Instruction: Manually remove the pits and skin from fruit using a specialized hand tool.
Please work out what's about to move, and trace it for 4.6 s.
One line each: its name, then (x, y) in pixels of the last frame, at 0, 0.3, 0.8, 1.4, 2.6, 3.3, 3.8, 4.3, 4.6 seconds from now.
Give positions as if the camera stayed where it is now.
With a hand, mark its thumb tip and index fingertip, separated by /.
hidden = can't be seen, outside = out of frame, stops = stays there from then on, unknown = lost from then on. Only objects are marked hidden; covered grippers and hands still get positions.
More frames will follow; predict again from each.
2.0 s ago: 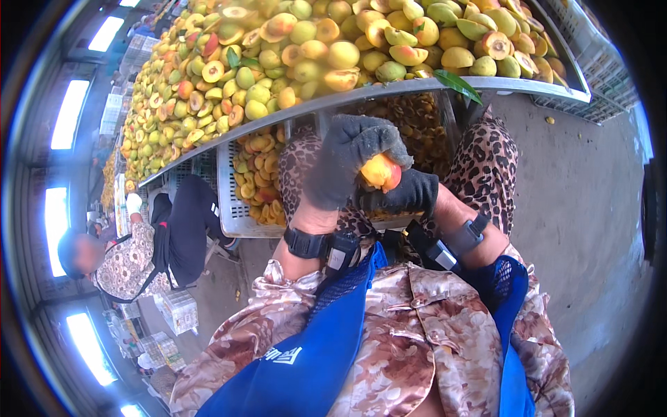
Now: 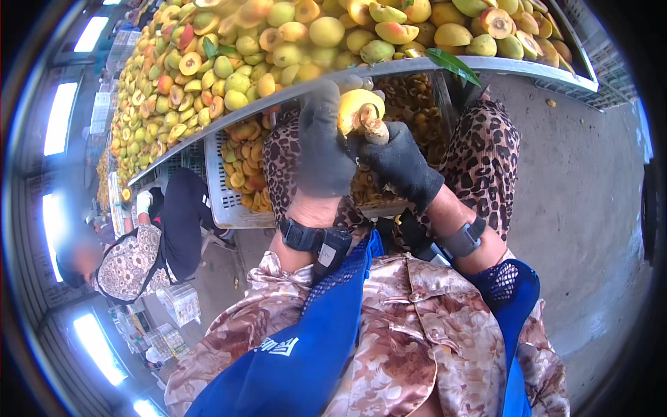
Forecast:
pitting knife with wrapped handle: (375, 130) (373, 130) (375, 155) (385, 159) (445, 189) (401, 167) (359, 150) (364, 124) (341, 126)
yellow peach half: (361, 108) (364, 107) (374, 132) hidden hidden hidden hidden hidden hidden
yellow peach half: hidden hidden hidden hidden hidden hidden hidden (247, 50) (317, 111)
left hand: (327, 92)/(356, 88) (329, 81)/(366, 88) (356, 87)/(387, 120) (210, 178)/(217, 174) (233, 142)/(223, 138) (214, 147)/(215, 143) (276, 13)/outside (242, 53)/(244, 40) (312, 115)/(304, 88)
right hand: (350, 145)/(351, 145) (346, 138)/(350, 137) (359, 192)/(350, 180) (387, 175)/(390, 167) (411, 164)/(404, 145) (387, 164)/(384, 156) (365, 163)/(377, 151) (354, 143)/(363, 133) (329, 140)/(327, 133)

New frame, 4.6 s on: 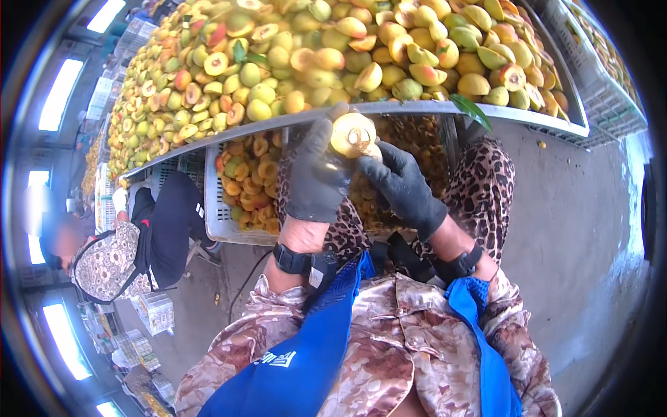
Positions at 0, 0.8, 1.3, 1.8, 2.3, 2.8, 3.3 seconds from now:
pitting knife with wrapped handle: (371, 152) (369, 168) (371, 187) (358, 182) (379, 156) (386, 145) (377, 153)
yellow peach half: (352, 134) (366, 146) (374, 168) (246, 168) hidden hidden hidden
orange-yellow peach half: (303, 59) (303, 59) (303, 59) (303, 59) (327, 56) (376, 125) (368, 134)
left hand: (348, 138)/(342, 111) (334, 112)/(368, 129) (361, 123)/(383, 146) (232, 133)/(248, 138) (338, 63)/(326, 52) (362, 133)/(365, 106) (340, 111)/(368, 115)
right hand: (361, 163)/(354, 157) (363, 177)/(360, 185) (373, 188)/(364, 202) (356, 194)/(355, 201) (369, 165)/(365, 176) (376, 154)/(364, 160) (367, 164)/(356, 163)

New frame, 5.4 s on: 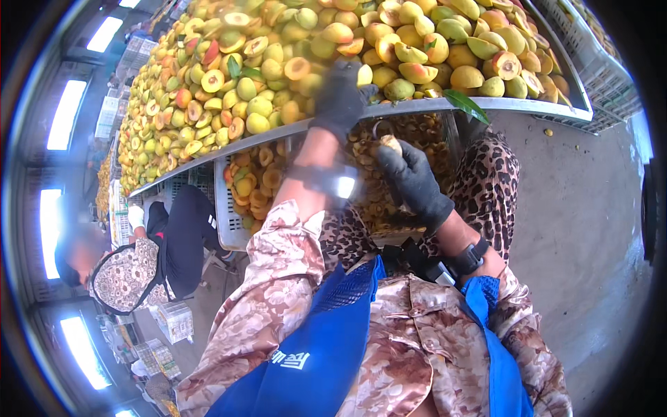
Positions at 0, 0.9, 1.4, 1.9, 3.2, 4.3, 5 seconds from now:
pitting knife with wrapped handle: (390, 145) (402, 147) (382, 159) (381, 159) (379, 161) (374, 161) (367, 191)
pale yellow peach half: (364, 76) (358, 141) (372, 137) (376, 140) hidden hidden hidden
yellow-green peach half: hidden hidden hidden hidden (324, 81) (363, 138) (362, 169)
left hand: (367, 79)/(355, 67) (352, 135)/(356, 119) (362, 137)/(357, 112) (345, 116)/(372, 115) (328, 85)/(320, 72) (341, 121)/(369, 117) (331, 130)/(366, 157)
right hand: (379, 150)/(374, 157) (391, 162)/(383, 149) (365, 175)/(359, 164) (358, 171)/(358, 166) (369, 185)/(365, 183) (350, 175)/(348, 172) (362, 223)/(352, 216)

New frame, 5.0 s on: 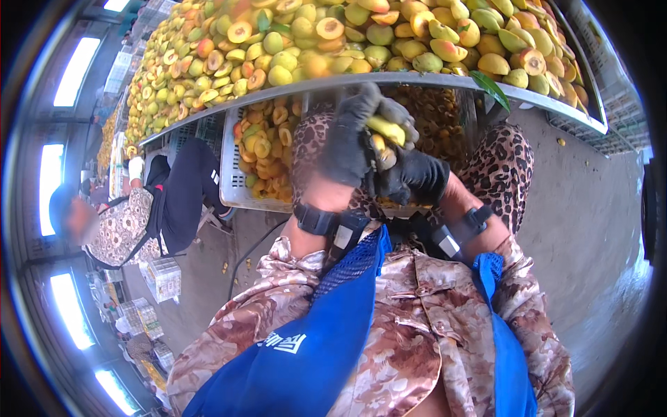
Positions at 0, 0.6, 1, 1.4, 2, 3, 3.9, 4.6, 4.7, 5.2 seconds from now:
pitting knife with wrapped handle: (384, 156) (416, 116) (417, 118) (397, 122) (396, 131) (399, 167) (387, 143) stops
orange peach half: hidden hidden (366, 5) (393, 88) (397, 103) (411, 149) hidden hidden hidden hidden
yellow-green peach half: hidden hidden hidden hidden hidden hidden (300, 76) (374, 115) stops
left hand: (360, 85)/(391, 119) (355, 10)/outside (369, 12)/outside (372, 77)/(391, 74) (378, 71)/(405, 89) (415, 96)/(426, 138) (292, 74)/(297, 61) (356, 88)/(381, 94) (351, 83)/(383, 94) (352, 81)/(385, 98)
right hand: (374, 188)/(364, 180) (401, 129)/(386, 131) (396, 134)/(384, 130) (381, 140)/(377, 137) (374, 142)/(370, 137) (389, 195)/(376, 177) (371, 167)/(370, 164) (373, 154)/(369, 148) (373, 154)/(367, 145) (370, 160)/(368, 160)

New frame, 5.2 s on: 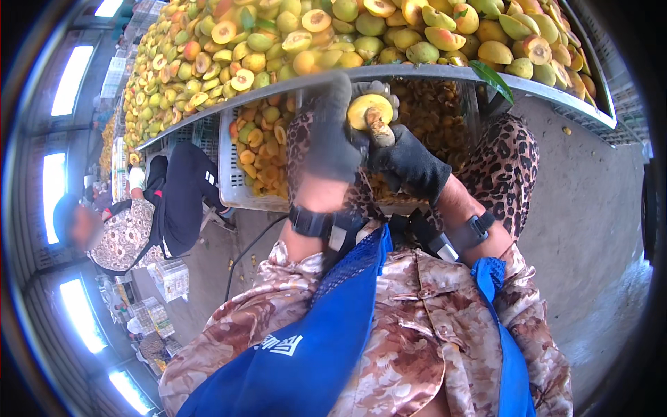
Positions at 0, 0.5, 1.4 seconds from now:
pitting knife with wrapped handle: (381, 133) (391, 155) (383, 146)
yellow-green peach half: (370, 111) (390, 133) hidden
left hand: (339, 76)/(377, 93) (379, 84)/(401, 121) (263, 76)/(248, 70)
right hand: (365, 158)/(363, 158) (379, 183)/(370, 176) (371, 172)/(369, 171)

